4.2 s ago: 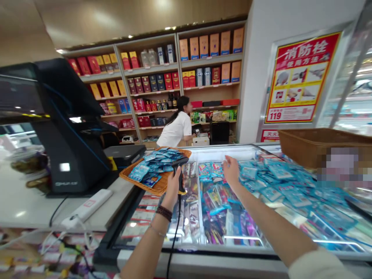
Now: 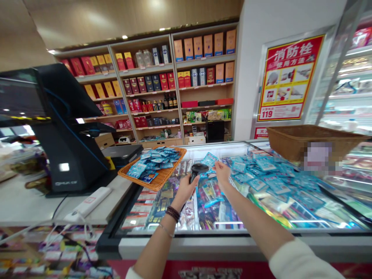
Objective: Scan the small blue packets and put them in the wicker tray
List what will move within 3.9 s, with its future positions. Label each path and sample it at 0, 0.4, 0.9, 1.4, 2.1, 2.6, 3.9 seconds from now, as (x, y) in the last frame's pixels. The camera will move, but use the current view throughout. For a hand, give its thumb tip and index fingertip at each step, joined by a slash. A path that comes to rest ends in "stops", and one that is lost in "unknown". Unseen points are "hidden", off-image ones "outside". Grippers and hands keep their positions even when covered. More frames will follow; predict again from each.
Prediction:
black handheld barcode scanner: (198, 170) (201, 170) (209, 163) (198, 154) (177, 174) (190, 176) (198, 173)
small blue packet: hidden hidden hidden hidden (200, 170) hidden (208, 164)
left hand: (202, 174)/(195, 183) (204, 175)/(197, 183) (216, 162)/(208, 172) (203, 154)/(198, 164) (183, 173)/(178, 185) (196, 177)/(189, 187) (203, 175)/(197, 186)
right hand: (213, 158)/(213, 166) (215, 159)/(213, 165) (253, 156)/(252, 162) (247, 156)/(245, 156) (196, 176)/(200, 170) unknown

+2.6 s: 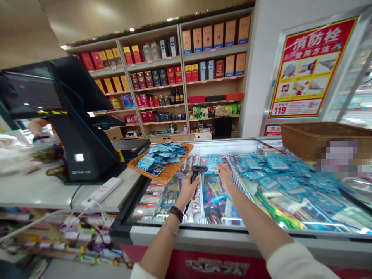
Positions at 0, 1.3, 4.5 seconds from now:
black handheld barcode scanner: (198, 170) (206, 169) (187, 162)
left hand: (203, 172)/(197, 182) (211, 171)/(204, 181) (194, 162)/(188, 173)

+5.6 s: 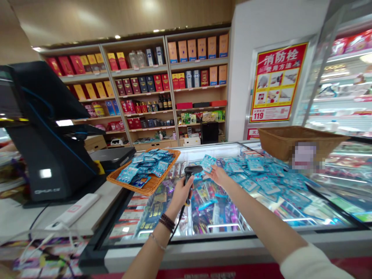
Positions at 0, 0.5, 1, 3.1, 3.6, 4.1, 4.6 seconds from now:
black handheld barcode scanner: (191, 171) (204, 157) (152, 157) (179, 168) (188, 158) (163, 156) (130, 166)
small blue packet: hidden hidden hidden (190, 160) (247, 163) hidden hidden
left hand: (195, 174)/(190, 185) (211, 156)/(204, 167) (159, 154)/(155, 167) (185, 168)/(179, 180) (193, 157)/(188, 169) (169, 154)/(166, 165) (135, 163)/(134, 176)

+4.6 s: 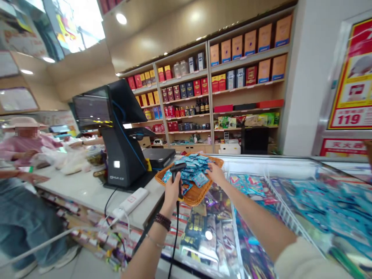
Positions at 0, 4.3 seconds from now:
left hand: (182, 167)/(179, 181) (189, 172)/(183, 185)

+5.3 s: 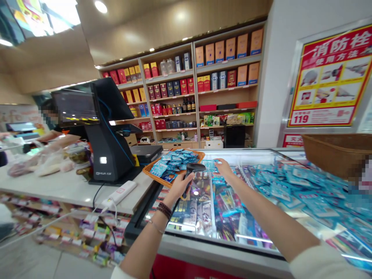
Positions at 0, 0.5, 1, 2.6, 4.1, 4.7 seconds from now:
black handheld barcode scanner: (194, 169) (196, 164) (205, 160) (172, 167) (207, 164) (160, 162)
small blue packet: (210, 165) (247, 167) hidden hidden hidden hidden
left hand: (198, 172)/(190, 181) (202, 163)/(195, 174) (210, 159)/(204, 170) (175, 168)/(173, 179) (214, 166)/(207, 176) (165, 159)/(163, 171)
right hand: (211, 163)/(212, 160) (246, 159)/(248, 160) (285, 164)/(281, 158) (196, 166)/(194, 162) (289, 171)/(290, 164) (199, 160)/(199, 156)

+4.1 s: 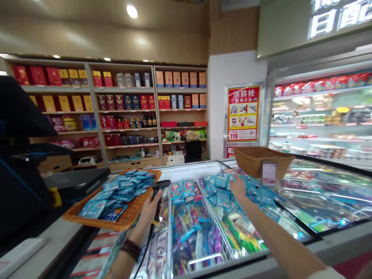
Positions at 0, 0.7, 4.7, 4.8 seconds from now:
black handheld barcode scanner: (159, 187) (95, 194) (102, 191) (93, 192)
left hand: (166, 188)/(159, 201) (104, 189)/(99, 207) (110, 187)/(104, 205) (103, 188)/(97, 205)
right hand: (228, 179)/(228, 173) (155, 181)/(155, 176) unknown

